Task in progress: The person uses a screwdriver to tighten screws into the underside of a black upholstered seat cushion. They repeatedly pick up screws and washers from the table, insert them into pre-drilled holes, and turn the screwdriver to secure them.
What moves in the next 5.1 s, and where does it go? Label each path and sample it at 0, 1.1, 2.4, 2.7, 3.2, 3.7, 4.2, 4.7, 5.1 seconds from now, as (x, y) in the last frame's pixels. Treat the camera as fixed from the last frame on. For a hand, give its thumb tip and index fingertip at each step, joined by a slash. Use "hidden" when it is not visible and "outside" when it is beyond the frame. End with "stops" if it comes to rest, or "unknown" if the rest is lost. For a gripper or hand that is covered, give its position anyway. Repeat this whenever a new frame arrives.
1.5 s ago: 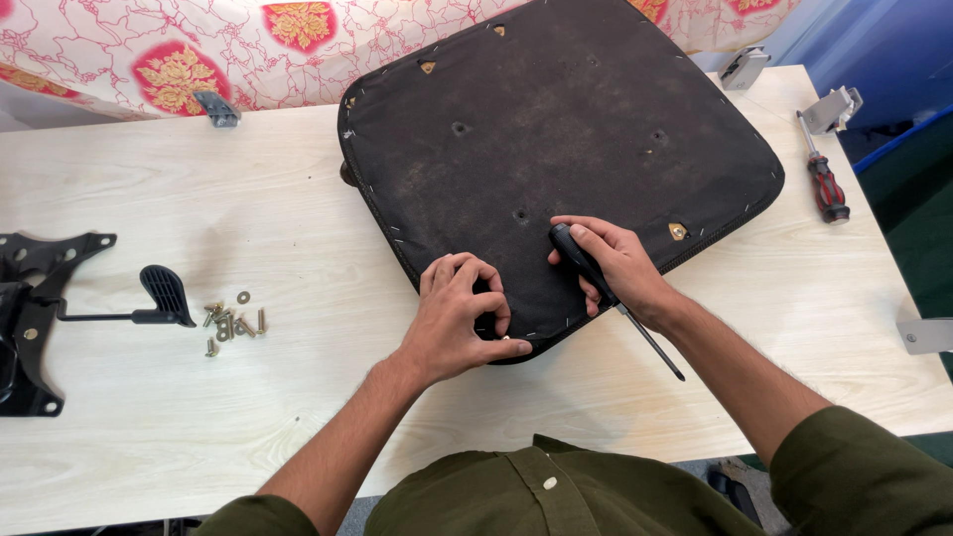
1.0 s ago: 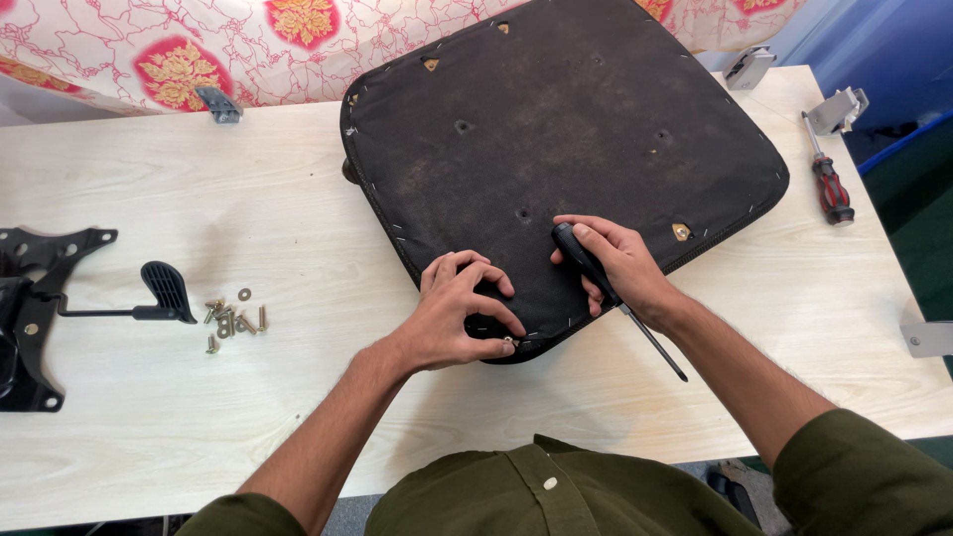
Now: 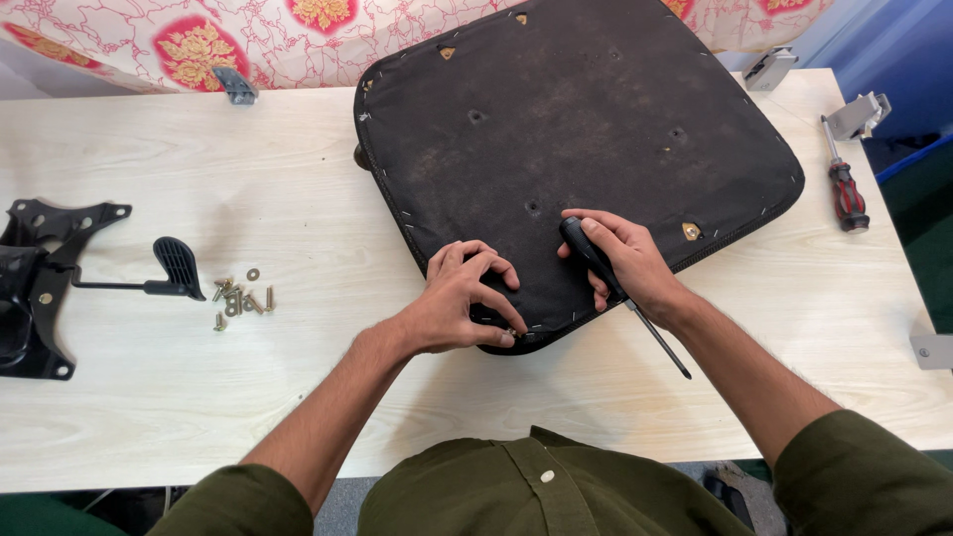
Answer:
left hand: (509, 354)/(514, 333) (519, 348)/(510, 331) (514, 341)/(509, 328) (522, 334)/(500, 323) (511, 336)/(512, 325) (516, 341)/(503, 331) (542, 330)/(498, 334) (520, 353)/(525, 335) (535, 350)/(512, 330)

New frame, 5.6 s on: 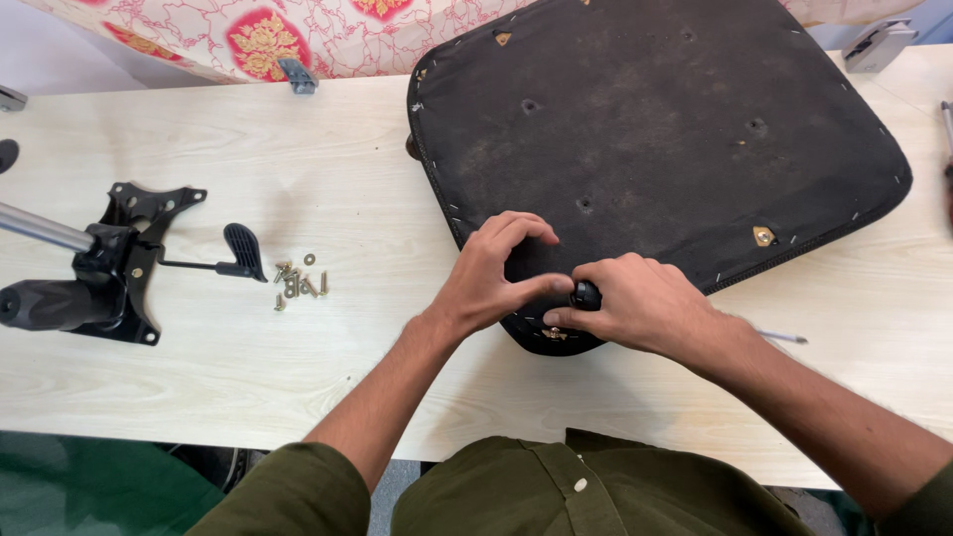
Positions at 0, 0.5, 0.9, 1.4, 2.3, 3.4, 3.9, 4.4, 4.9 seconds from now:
black-handled screwdriver: (663, 313) (622, 325) (625, 325) (625, 335) (637, 328) (621, 330) (625, 327) (635, 321) (620, 328)
left hand: (566, 284)/(550, 248) (544, 279)/(554, 245) (545, 283)/(556, 248) stops
right hand: (551, 330)/(589, 319) (557, 336)/(570, 342) (538, 346)/(543, 328) (556, 341)/(553, 339) (549, 348)/(570, 336) (552, 354)/(545, 345) (558, 353)/(549, 345) (547, 345)/(557, 330) (550, 342)/(537, 333)

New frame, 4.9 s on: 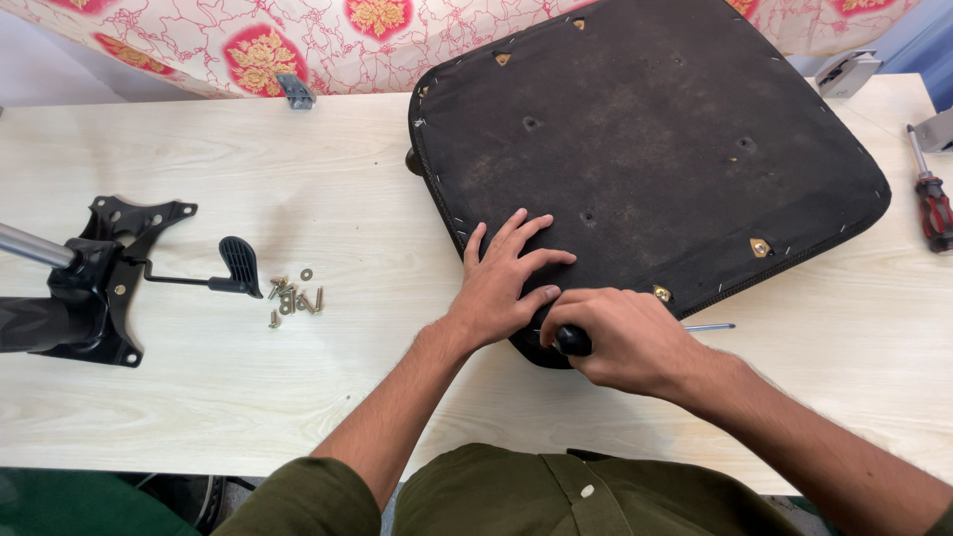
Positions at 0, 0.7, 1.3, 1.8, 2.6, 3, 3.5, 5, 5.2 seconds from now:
right hand: (566, 350)/(553, 342) (585, 352)/(568, 351) (578, 349)/(566, 343) (561, 353)/(576, 336) (565, 357)/(581, 347) (578, 353)/(564, 351) (571, 349)/(573, 346) (572, 355)/(571, 348) (585, 344)/(558, 348)

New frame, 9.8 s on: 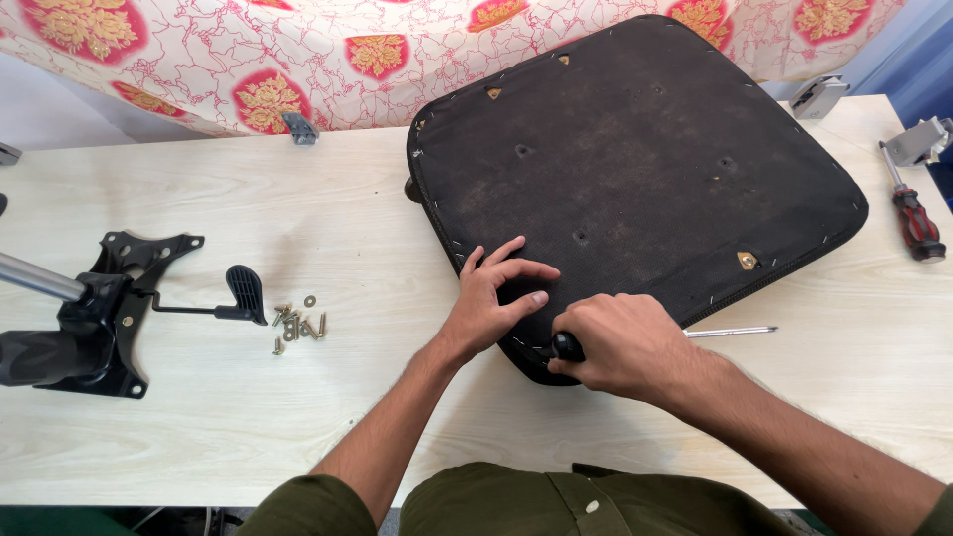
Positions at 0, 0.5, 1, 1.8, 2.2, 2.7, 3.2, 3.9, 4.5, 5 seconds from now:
black-handled screwdriver: (649, 339) (638, 341) (636, 342) (641, 342) (636, 337) (654, 338) (641, 336) (663, 318) (659, 319) (657, 322)
small brass screw: hidden hidden hidden hidden hidden hidden hidden (565, 348) (458, 300) (316, 325)
left hand: (542, 305)/(553, 285) (544, 303)/(552, 283) (542, 305)/(550, 285) (544, 305)/(553, 287) (544, 317)/(558, 301) (535, 356)/(560, 331) (564, 375)/(559, 356) (585, 368)/(555, 359) (467, 301)/(463, 295) (331, 315)/(323, 321)
right hand: (561, 373)/(580, 359) (573, 367)/(572, 361) (577, 363)/(573, 361) (577, 360)/(577, 361) (580, 361)/(574, 361) (560, 369)/(584, 358) (569, 368)/(566, 358) (586, 291)/(589, 300) stops

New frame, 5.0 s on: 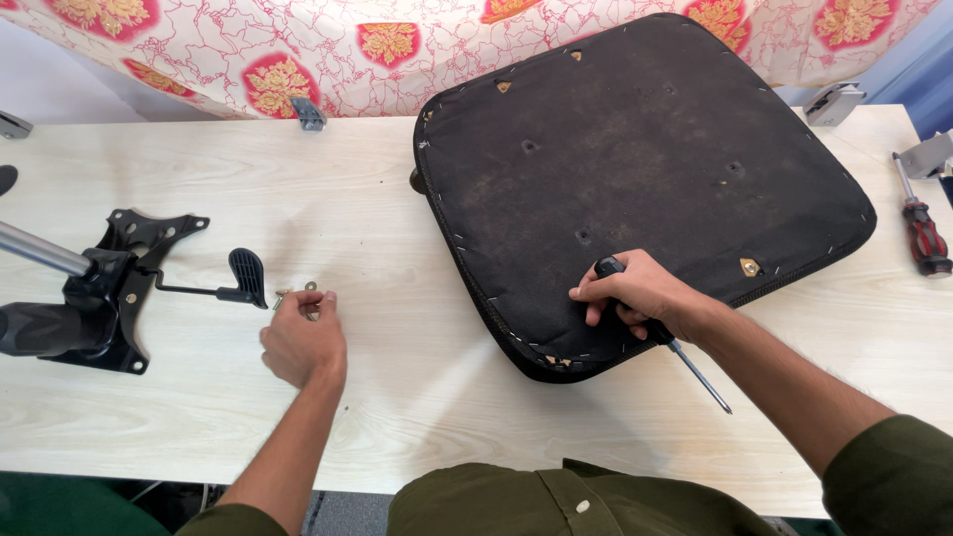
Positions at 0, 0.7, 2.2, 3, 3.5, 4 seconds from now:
black-handled screwdriver: (655, 326) (658, 328) (721, 270) (744, 248) (668, 248) (619, 253)
left hand: (329, 300)/(321, 306) (334, 312)/(300, 299) (542, 344)/(568, 324) (586, 316)/(600, 305) (565, 304)/(563, 301) (552, 308)/(556, 307)
right hand: (581, 293)/(585, 301) (572, 293)/(589, 301) (719, 249)/(759, 183) (742, 230)/(815, 173) (657, 242)/(720, 173) (605, 252)/(655, 188)

